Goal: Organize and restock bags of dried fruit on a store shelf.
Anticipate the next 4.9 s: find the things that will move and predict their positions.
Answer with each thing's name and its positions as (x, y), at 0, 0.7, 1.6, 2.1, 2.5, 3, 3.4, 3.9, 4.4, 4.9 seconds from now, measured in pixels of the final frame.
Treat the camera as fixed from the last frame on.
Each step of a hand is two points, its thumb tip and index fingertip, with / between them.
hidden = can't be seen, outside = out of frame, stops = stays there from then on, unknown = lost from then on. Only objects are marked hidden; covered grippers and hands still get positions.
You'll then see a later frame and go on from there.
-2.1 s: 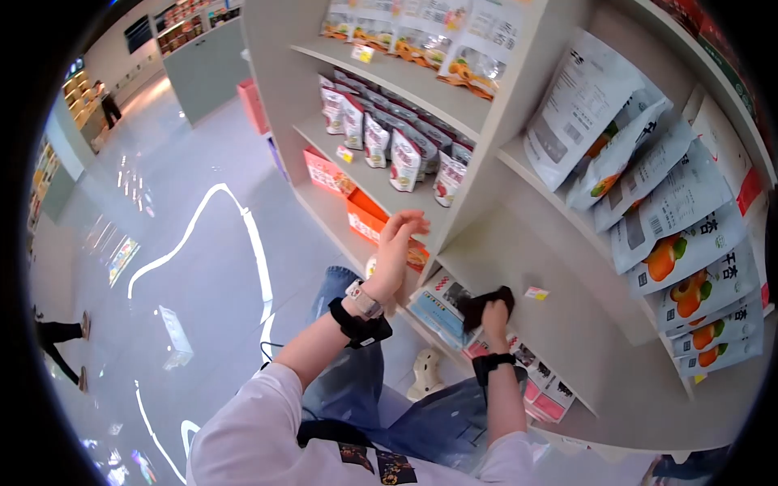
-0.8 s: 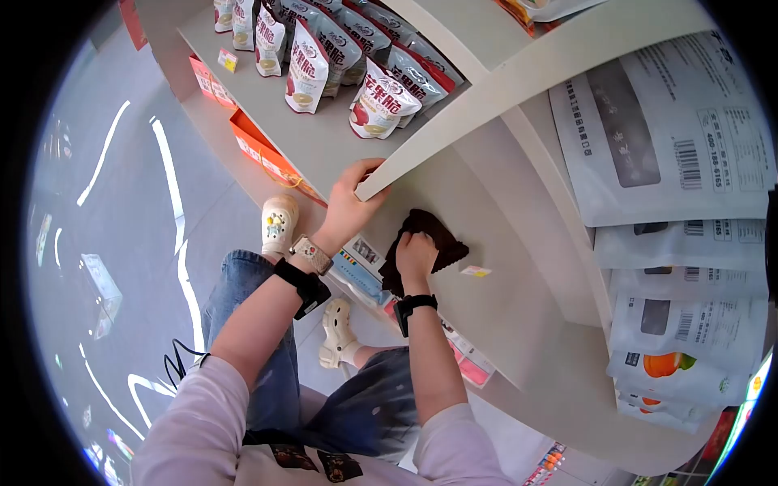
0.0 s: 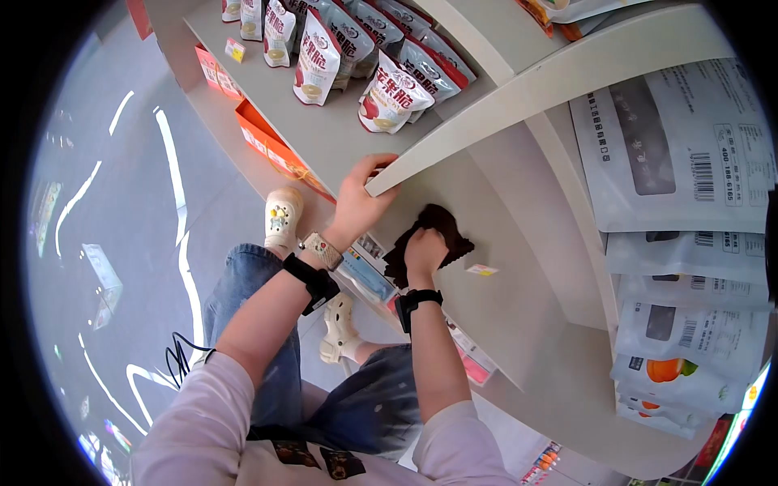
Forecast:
dark brown cleaning cloth: (430, 241) (427, 237) (427, 233) (426, 231) (426, 230) (426, 230) (426, 228) (426, 236) (432, 218) (427, 220)
right hand: (420, 228)/(420, 239) (413, 224)/(415, 235) (412, 217)/(419, 228) (412, 214)/(419, 224) (412, 214)/(419, 224) (413, 213)/(419, 223) (413, 212)/(418, 224) (405, 218)/(411, 238) (411, 193)/(415, 213) (404, 199)/(408, 219)

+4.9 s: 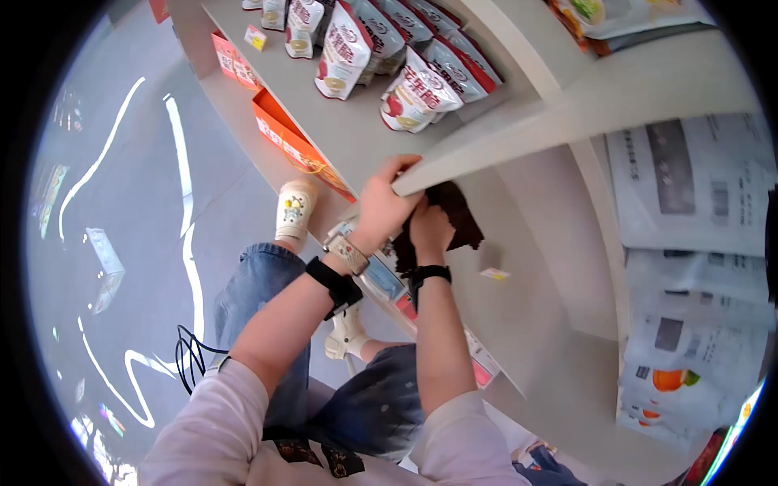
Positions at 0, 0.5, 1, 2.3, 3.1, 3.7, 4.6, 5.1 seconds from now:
dark brown cleaning cloth: (445, 221) (439, 253) (441, 222) (479, 237) (489, 235) (480, 250) (508, 407) (466, 296)
left hand: (422, 184)/(415, 162) (421, 183)/(416, 164) (423, 185)/(422, 161) (391, 204)/(384, 180) (382, 214)/(380, 190) (375, 217)/(378, 186) (328, 326)/(332, 277) (361, 305)/(367, 288)
right hand: (423, 199)/(425, 219) (412, 233)/(415, 251) (442, 191)/(442, 189) (448, 212)/(445, 212) (454, 211)/(451, 210) (412, 211)/(416, 206) (435, 309)/(444, 300) (403, 256)/(408, 259)

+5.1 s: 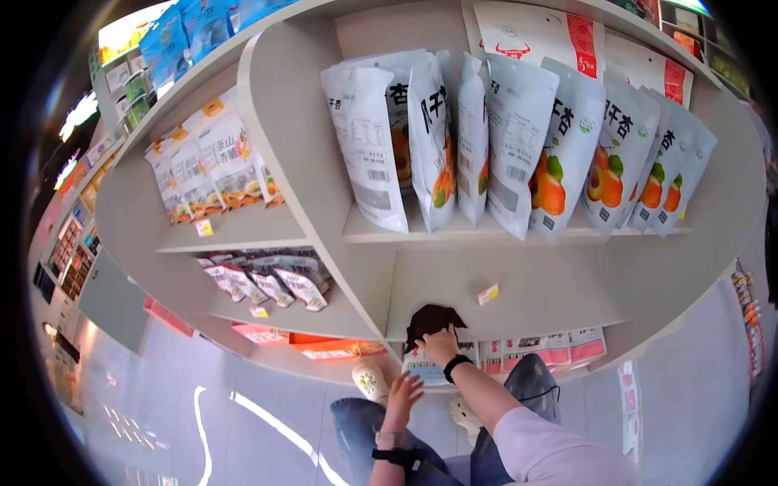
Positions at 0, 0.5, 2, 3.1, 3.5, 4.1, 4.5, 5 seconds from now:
dark brown cleaning cloth: (433, 324) (420, 289) hidden (563, 300) stops
white dried apricot bag: (367, 146) (367, 146) (367, 146) (356, 160) (333, 351) (388, 376) (390, 384) (419, 346)
left hand: (408, 381)/(409, 373) (421, 376)/(430, 371) (412, 396)/(417, 393) (402, 389)/(401, 379) (375, 412)/(334, 374) (369, 420)/(385, 401) (366, 413)/(386, 400) (378, 397)/(389, 386)
right hand: (418, 342)/(428, 342) (406, 300)/(414, 300) (491, 328)/(490, 321) (365, 252)/(374, 216) (378, 442)/(365, 409) (394, 470)/(383, 453) (459, 404)/(463, 378) (451, 346)/(452, 352)

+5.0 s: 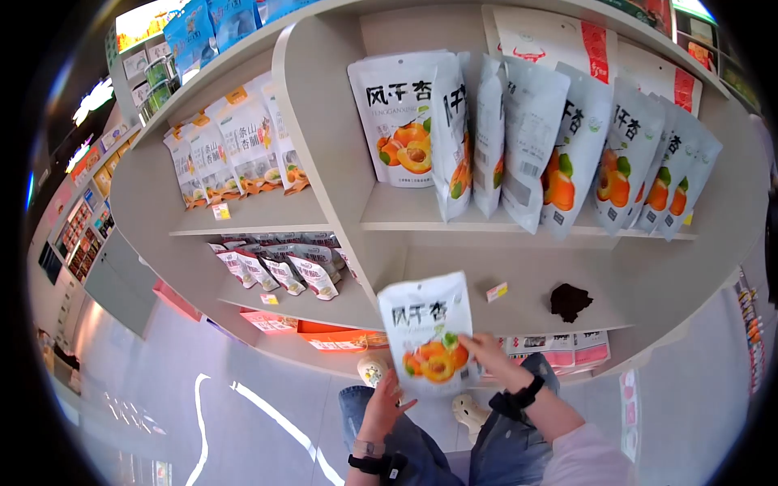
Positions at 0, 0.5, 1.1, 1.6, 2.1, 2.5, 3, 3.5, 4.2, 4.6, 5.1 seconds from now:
white dried apricot bag: (429, 334) (434, 251) stops
white dried apricot bag: (451, 137) (451, 137) (451, 137) (451, 137) (446, 126) (434, 196) (372, 408) (391, 397) (474, 254) (487, 253) (489, 253)
left hand: (384, 385)/(396, 375) (361, 379)/(373, 371) (365, 377)/(377, 370) (382, 383)/(393, 378) (377, 385)/(387, 382) (363, 386)/(377, 376) (361, 405)/(377, 388) (373, 397)/(386, 382) (388, 383)/(403, 379) (382, 378)/(396, 373) (386, 377)/(398, 373)
right hand: (459, 337)/(460, 345) (452, 239)/(449, 243) (453, 252)/(459, 248) (460, 255)/(457, 232) (435, 194)/(463, 147) (441, 264)/(456, 217) (409, 425)/(397, 415) (420, 386)/(419, 360) (499, 248)/(498, 243) (516, 239)/(516, 235) (520, 242)/(523, 237)

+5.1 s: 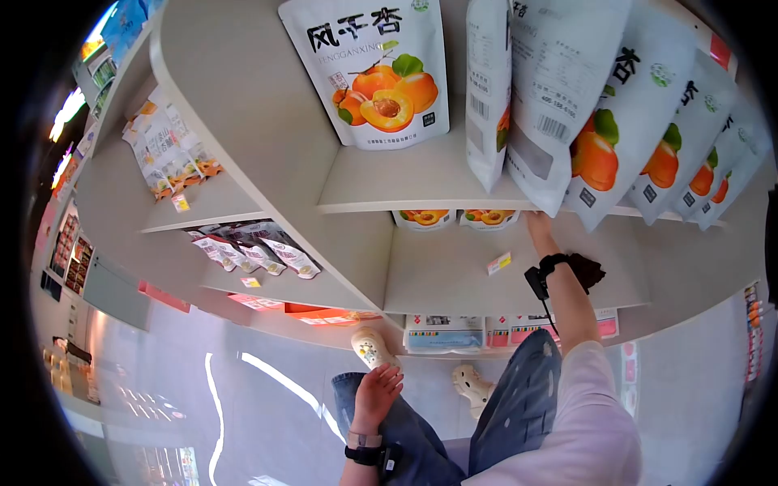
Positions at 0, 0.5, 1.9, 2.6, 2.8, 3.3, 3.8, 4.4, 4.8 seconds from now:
white dried apricot bag: (487, 91) (487, 91) (393, 353) (397, 381) (383, 392) (425, 391) (519, 313) (552, 228) (558, 227)
left hand: (373, 372)/(388, 366) (384, 378)/(397, 373) (358, 393)/(365, 372) (365, 396)/(387, 379) (362, 391)/(388, 375) (395, 389)/(416, 383) (399, 380)/(421, 378) (393, 373)/(407, 369) (390, 370)/(405, 368)
right hand: (526, 207)/(529, 200) (527, 262)/(527, 240) (461, 408)/(465, 375) (382, 438)/(366, 421) (407, 405)/(405, 376) (454, 368)/(452, 374) (551, 313)/(548, 318) (586, 210)/(584, 203) (585, 209)/(584, 204)

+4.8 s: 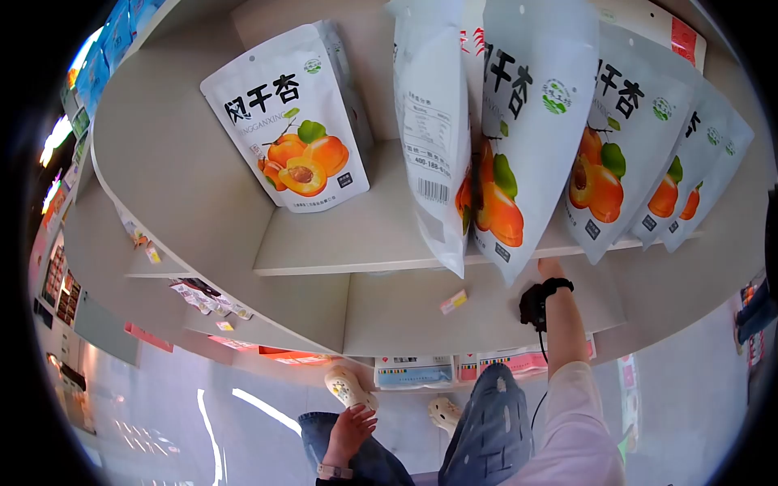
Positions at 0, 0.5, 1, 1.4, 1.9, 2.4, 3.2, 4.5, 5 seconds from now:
white dried apricot bag: (434, 136) (434, 136) (434, 136) (443, 128) (416, 163) (369, 438) (392, 378) hidden hidden
left hand: (349, 411)/(364, 409) (348, 412)/(364, 411) (356, 420)/(373, 417) (353, 424)/(370, 420) (351, 421)/(367, 417) (361, 439)/(384, 433) (369, 447)/(383, 420) (346, 407)/(371, 400) (360, 393)/(388, 388)
right hand: (542, 238)/(542, 233) (550, 239)/(548, 236) (471, 356)/(465, 340) (372, 172)/outside (405, 342)/(408, 272) (373, 477)/(360, 464) (450, 455)/(443, 433) (605, 235)/(605, 234) (583, 242)/(601, 237)

